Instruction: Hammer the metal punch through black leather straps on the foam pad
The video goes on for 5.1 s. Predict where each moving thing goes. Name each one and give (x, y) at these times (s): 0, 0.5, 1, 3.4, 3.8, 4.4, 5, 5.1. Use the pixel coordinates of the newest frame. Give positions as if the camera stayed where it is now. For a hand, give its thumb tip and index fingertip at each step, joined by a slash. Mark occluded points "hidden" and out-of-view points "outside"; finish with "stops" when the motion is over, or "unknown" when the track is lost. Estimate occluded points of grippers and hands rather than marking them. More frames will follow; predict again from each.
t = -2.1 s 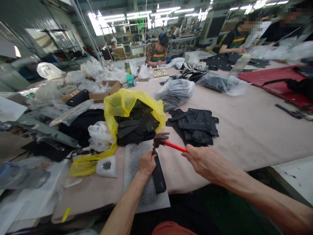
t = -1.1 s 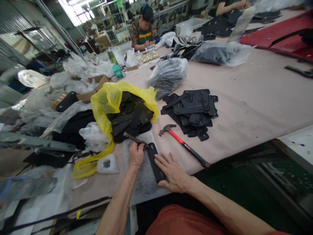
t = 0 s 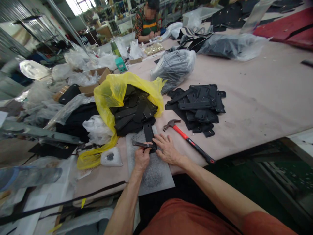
metal punch: (142, 144) (148, 145) (149, 144) (130, 138) (130, 139) (129, 141) (131, 140) (131, 139)
left hand: (149, 147)/(151, 144) (151, 147)/(153, 143) (151, 147)/(153, 143) (141, 142)/(144, 141) unknown
right hand: (158, 152)/(153, 140) (160, 149)/(156, 138) (184, 142)/(184, 140) (155, 151)/(151, 146) (156, 150)/(153, 146) (151, 140)/(154, 132) (164, 109)/(164, 107) (149, 115)/(150, 114)

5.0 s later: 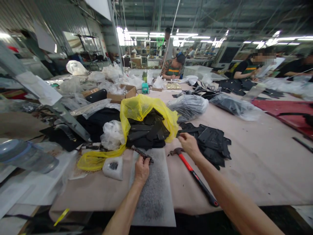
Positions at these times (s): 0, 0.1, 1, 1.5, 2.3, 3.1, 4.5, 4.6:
claw hammer with red and black handle: (192, 172) (192, 172) (192, 172) (192, 172) (192, 172) (192, 172) (226, 133) (194, 157)
metal punch: (142, 154) (142, 153) (142, 151) (144, 153) (151, 155) (155, 155) (159, 156) (159, 157)
black leather strap: hidden hidden (165, 157) (162, 177) (160, 180) stops
left hand: (148, 158)/(148, 158) (148, 157)/(148, 158) (149, 156)/(149, 157) (150, 157)/(149, 158) (156, 158)/(157, 157) (159, 158)/(160, 156) (159, 161)/(160, 160) (158, 161)/(160, 160)
right hand: (182, 136)/(180, 134) (167, 137)/(166, 136) (172, 160)/(165, 160) (172, 182)/(166, 170) (162, 182)/(163, 164) (161, 182)/(163, 164) (210, 151)/(209, 158) (206, 153)/(208, 160)

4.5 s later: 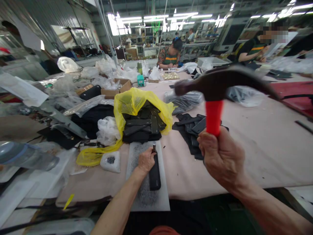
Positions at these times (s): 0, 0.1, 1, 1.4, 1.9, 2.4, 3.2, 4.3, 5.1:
claw hammer with red and black handle: (214, 124) (184, 149) (188, 157) stops
metal punch: (154, 150) (154, 151) (152, 150) (142, 142) (145, 150) (146, 151) (147, 151) (145, 160) (146, 161)
black leather strap: (155, 172) (155, 172) (155, 172) (154, 170) (155, 173) (154, 173) (155, 171) (152, 155) (152, 154)
left hand: (153, 154)/(155, 153) (153, 154)/(155, 154) (153, 154)/(154, 153) (149, 148)/(149, 148) (150, 155)/(152, 153) (149, 155)/(151, 154) (150, 155)/(152, 154) (151, 165)/(153, 163) (151, 165)/(154, 162)
right hand: (194, 143)/(195, 150) (190, 146)/(194, 152) (175, 159)/(175, 150) (156, 174)/(156, 161) (158, 158)/(156, 155) (156, 155)/(155, 157) (230, 218)/(227, 217) (156, 173)/(156, 160) (156, 172)/(156, 160)

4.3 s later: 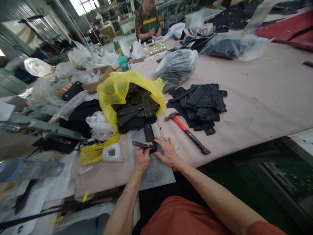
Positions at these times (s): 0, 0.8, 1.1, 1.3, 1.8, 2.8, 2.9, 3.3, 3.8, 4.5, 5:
claw hammer with red and black handle: (186, 131) (186, 131) (186, 131) (186, 130) (190, 111) (183, 137) (187, 128) (190, 136) stops
metal punch: (142, 144) (144, 145) (148, 145) (149, 144) (150, 141) (150, 143) (150, 142) (148, 143) (132, 142) stops
black leather strap: (150, 138) (150, 137) (149, 136) (149, 136) (149, 136) (149, 136) (149, 136) (149, 136) (150, 139) (165, 134) (193, 95)
left hand: (149, 147)/(151, 145) (150, 147)/(152, 144) (150, 147)/(153, 144) (151, 148)/(153, 145) (151, 149)/(153, 146) (151, 148)/(153, 147) (151, 148)/(153, 147) (151, 148)/(153, 145) (141, 143)/(143, 142) (137, 145)/(139, 144) (137, 145)/(139, 143)
right hand: (156, 153)/(154, 142) (156, 153)/(154, 141) (165, 144)/(163, 136) (181, 133)/(182, 128) (183, 122)/(184, 129) (177, 140)/(185, 144) (183, 133)/(188, 140) (165, 142)/(159, 134) (159, 148)/(151, 141) (167, 133)/(167, 126) (150, 112)/(154, 111)

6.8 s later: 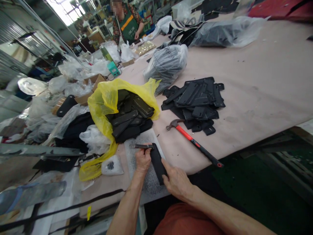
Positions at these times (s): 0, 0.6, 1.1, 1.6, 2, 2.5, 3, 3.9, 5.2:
claw hammer with red and black handle: (191, 140) (192, 140) (189, 117) (171, 149) (176, 148) (184, 134) (186, 136) (186, 136) (181, 136)
metal punch: (142, 146) (147, 146) (148, 145) (150, 144) (151, 145) (148, 146) (136, 140) (139, 153) (147, 151)
black leather strap: (158, 164) (159, 167) (159, 167) (159, 167) (159, 167) (159, 167) (157, 164) (146, 144) (144, 146)
left hand: (149, 148)/(151, 145) (151, 148)/(153, 145) (151, 149)/(153, 146) (150, 149)/(152, 148) (151, 149)/(152, 148) (151, 149)/(152, 147) (145, 144)/(146, 143) (146, 155)/(148, 152) (149, 156)/(150, 153)
right hand: (165, 175)/(163, 159) (187, 147)/(189, 141) (184, 135)/(185, 141) (174, 148)/(182, 152) (174, 149)/(182, 153) (175, 143)/(175, 134) (161, 188)/(156, 161) (153, 160)/(150, 146) (177, 138)/(179, 144)

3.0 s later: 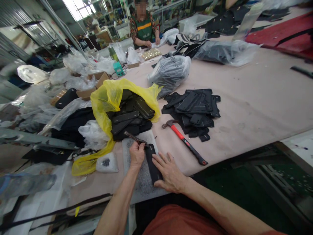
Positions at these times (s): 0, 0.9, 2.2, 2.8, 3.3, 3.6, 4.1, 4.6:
claw hammer with red and black handle: (183, 139) (183, 139) (180, 139) (167, 152) (182, 136) (182, 140) (185, 142) (185, 142)
metal punch: (135, 138) (137, 152) (145, 150) (147, 152) (145, 150) (144, 150) (132, 148) (130, 153)
black leather strap: (153, 164) (145, 144) stops
left hand: (144, 143)/(145, 143) (143, 154)/(146, 151) (146, 156)/(148, 153) (146, 156)/(148, 153) (146, 156)/(148, 154) (146, 156)/(148, 153) (141, 152)/(143, 149) (136, 154)/(139, 151)
right hand: (155, 187)/(153, 160) (150, 160)/(148, 146) (177, 140)/(178, 145) (166, 149)/(173, 154) (174, 144)/(180, 149) (176, 143)/(175, 138) (153, 158)/(147, 149) (144, 147)/(149, 135)

